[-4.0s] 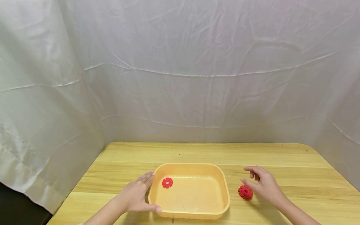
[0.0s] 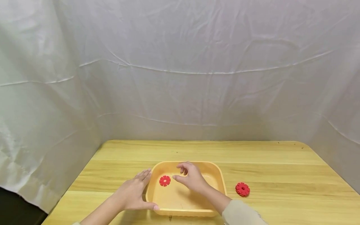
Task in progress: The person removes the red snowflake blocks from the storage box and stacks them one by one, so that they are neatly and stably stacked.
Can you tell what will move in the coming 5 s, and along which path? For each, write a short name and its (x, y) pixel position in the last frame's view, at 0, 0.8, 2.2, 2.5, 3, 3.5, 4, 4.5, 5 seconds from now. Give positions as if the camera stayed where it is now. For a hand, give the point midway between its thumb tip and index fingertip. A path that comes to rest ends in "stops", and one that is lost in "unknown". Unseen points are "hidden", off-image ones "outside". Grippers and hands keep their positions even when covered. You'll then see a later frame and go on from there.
red snowflake block: (165, 181) (165, 181) (165, 181) (165, 181) (165, 182) (165, 183) (166, 183) (166, 176) (168, 174)
right hand: (176, 172) (169, 176) (166, 182) (167, 184) (167, 184) (167, 185) (167, 184) (167, 177) (169, 175)

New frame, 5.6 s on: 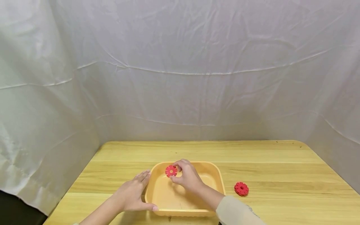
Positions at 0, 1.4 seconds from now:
red snowflake block: (171, 171) (181, 168)
right hand: (173, 173) (182, 170)

